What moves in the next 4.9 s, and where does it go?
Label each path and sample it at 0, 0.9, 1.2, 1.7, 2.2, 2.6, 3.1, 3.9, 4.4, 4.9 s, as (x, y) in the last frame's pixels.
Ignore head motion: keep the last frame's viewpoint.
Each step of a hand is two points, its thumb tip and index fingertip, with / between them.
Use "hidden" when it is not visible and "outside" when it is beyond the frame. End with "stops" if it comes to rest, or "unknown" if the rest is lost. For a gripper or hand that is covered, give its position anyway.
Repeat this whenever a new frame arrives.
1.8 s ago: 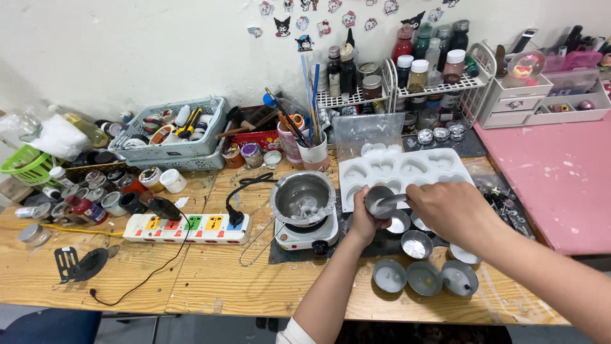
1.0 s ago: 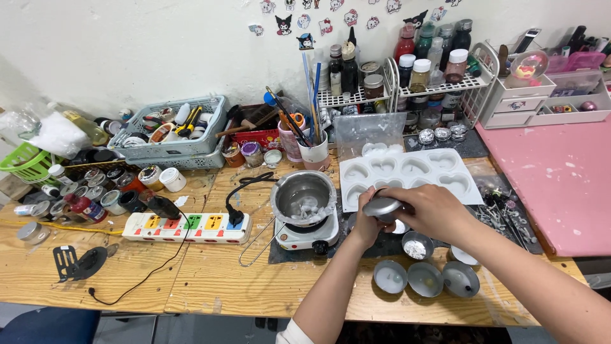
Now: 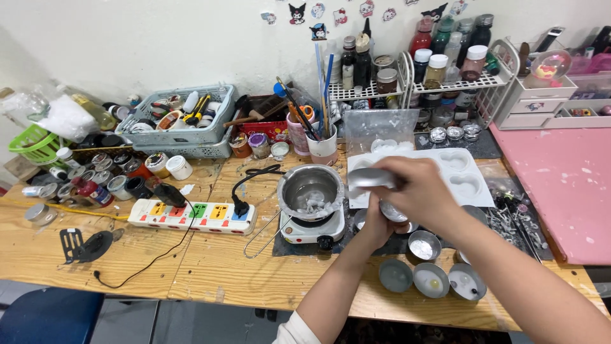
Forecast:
metal spoon: (376, 179) (353, 163) (412, 182) (430, 182) (412, 206) (414, 213) (474, 177) (472, 206) (426, 195) (424, 193)
small round metal tin: (394, 209) (396, 207) (399, 209) (400, 205) (395, 233) (387, 245) stops
small round metal tin: (464, 255) (464, 255) (464, 255) (464, 255) (464, 255) (464, 255) (464, 255) (466, 236) (414, 219) (409, 216)
left hand: (375, 183)/(402, 202) (380, 189)/(406, 203) (384, 188)/(410, 190) (390, 187)/(406, 191) (388, 175)/(396, 180) (391, 177)/(396, 183) (410, 204)/(402, 208) (423, 206)/(421, 204) (401, 198)/(415, 205) (396, 191)/(410, 209)
right hand: (372, 191)/(370, 172) (359, 178)/(362, 170) (412, 196)/(410, 187) (430, 197)/(421, 189) (418, 220)/(420, 214) (421, 216)/(419, 210) (477, 191)/(478, 188) (470, 221)/(478, 216) (425, 220)/(429, 202) (426, 210)/(429, 191)

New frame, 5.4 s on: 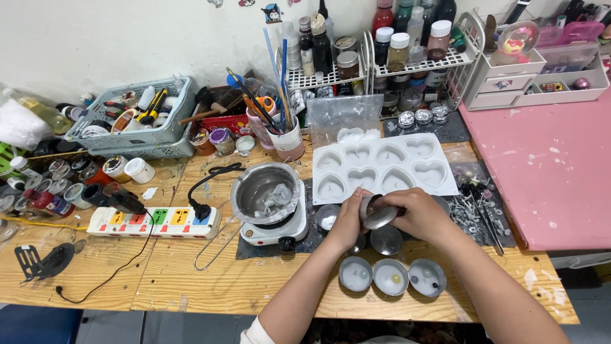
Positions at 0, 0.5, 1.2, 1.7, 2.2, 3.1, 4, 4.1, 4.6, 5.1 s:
metal spoon: (384, 216) (499, 151) (379, 202) (361, 208) (348, 209) (351, 219) (359, 223) (362, 221) (331, 178) (299, 174)
small round metal tin: (372, 209) (365, 201) (357, 200) (352, 205) (345, 214) (353, 219) (363, 220) (361, 217) (364, 205) (357, 213)
left hand: (356, 190)/(375, 203) (345, 182)/(369, 194) (339, 183)/(363, 193) (330, 193)/(356, 191) (324, 198)/(351, 201) (338, 198)/(361, 209) (351, 194)/(371, 210) (344, 194)/(365, 206) (343, 187)/(360, 193) (336, 188)/(371, 197)
right hand: (387, 217)/(375, 205) (488, 166)/(484, 155) (392, 205)/(387, 197) (380, 218)/(382, 219) (370, 226)/(371, 226) (375, 239)/(373, 236) (380, 241)/(382, 243) (383, 239)/(382, 239) (337, 181)/(353, 197) (304, 177)/(322, 172)

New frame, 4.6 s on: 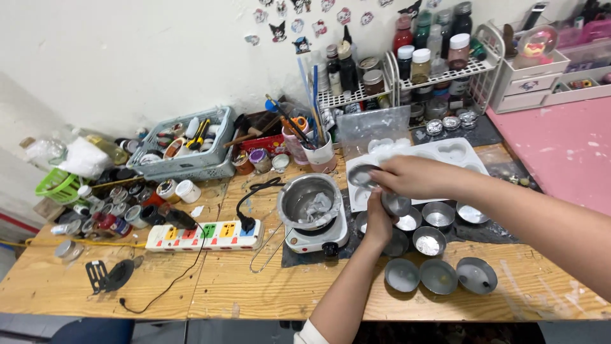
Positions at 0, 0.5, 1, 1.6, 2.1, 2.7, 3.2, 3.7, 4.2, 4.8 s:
metal spoon: (366, 175) (336, 173) (399, 199) (402, 207) hidden hidden hidden (377, 175) (331, 171) (414, 178)
left hand: (374, 188)/(391, 193) (369, 186)/(402, 193) (372, 188)/(391, 189) (371, 192)/(392, 189) (376, 197)/(394, 195) (379, 194)/(400, 201) (381, 189)/(401, 200) (366, 185)/(386, 189) (368, 185)/(391, 183) (385, 192)/(395, 180)
right hand: (371, 176)/(387, 191) (341, 175)/(357, 170) (424, 209)/(425, 204) (434, 216)/(434, 211) (417, 217)/(418, 216) (420, 228)/(416, 226) (420, 224)/(416, 224) (379, 179)/(393, 196) (325, 186)/(341, 167) (412, 193)/(416, 183)

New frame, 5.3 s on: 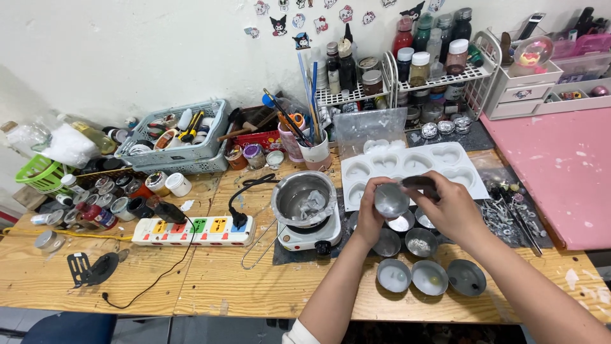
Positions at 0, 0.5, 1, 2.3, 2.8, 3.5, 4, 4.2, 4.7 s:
metal spoon: (420, 183) (422, 196) (398, 207) hidden hidden (387, 213) (386, 191) (357, 174) (337, 165)
small round metal tin: (390, 200) (383, 205) (385, 203) (378, 200) (378, 207) (390, 207) (383, 198) (393, 201) (383, 203)
left hand: (367, 188)/(390, 182) (364, 190)/(386, 190) (364, 188)/(385, 186) (356, 201)/(372, 186) (357, 199)/(378, 193) (375, 187)/(395, 200) (363, 186)/(384, 192) (371, 185)/(388, 198) (366, 186)/(393, 186)
right hand: (411, 195)/(414, 183) (429, 202)/(426, 199) (426, 219)/(423, 211) (405, 203)/(405, 199) (400, 214)/(404, 213) (411, 220)/(412, 222) (385, 194)/(409, 209) (350, 180)/(379, 186) (340, 168)/(363, 167)

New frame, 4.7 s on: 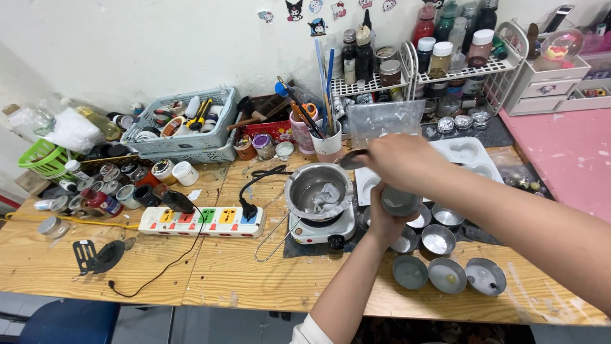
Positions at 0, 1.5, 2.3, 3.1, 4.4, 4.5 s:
metal spoon: (355, 159) (413, 201) (424, 197) (428, 175) (465, 170) (483, 169)
small round metal tin: (399, 200) (408, 204) (409, 199) (405, 195) (441, 184) (461, 188)
white wax disc: hidden hidden hidden (399, 187) (330, 188) (330, 188)
left hand: (382, 181)/(409, 182) (385, 180)/(415, 195) (391, 178)/(414, 189) (388, 177)/(407, 186) (444, 204)/(433, 168) (452, 204)/(439, 169)
right hand: (358, 162)/(381, 162) (450, 209)/(442, 195) (418, 207)/(417, 192) (414, 186)/(409, 179) (458, 182)/(456, 175) (473, 181)/(471, 175)

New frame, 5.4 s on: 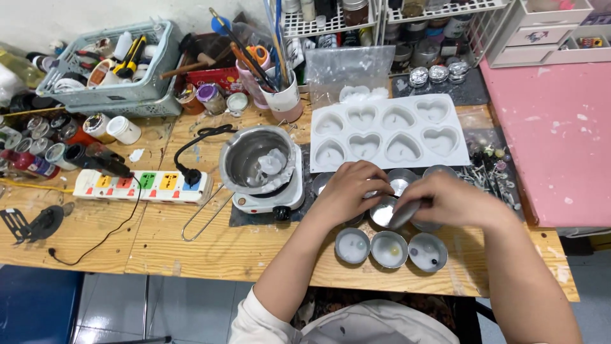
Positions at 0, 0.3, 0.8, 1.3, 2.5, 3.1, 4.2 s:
metal spoon: (405, 213) (360, 241) (380, 186) (382, 182) (441, 161) (462, 135) (354, 185)
small round metal tin: (352, 247) (353, 247) (364, 198) (372, 187) (366, 178) (364, 177) (350, 183)
left hand: (380, 202)/(389, 194) (381, 195)/(388, 186) (336, 145)/(365, 149) (354, 159)/(368, 179) (342, 157)/(364, 169) (343, 161)/(366, 166) (322, 171)/(348, 174)
right hand: (414, 219)/(397, 209) (374, 242)/(374, 234) (385, 198)/(380, 189) (376, 193)/(382, 178) (424, 172)/(424, 149) (458, 149)/(463, 142) (380, 200)/(379, 197)

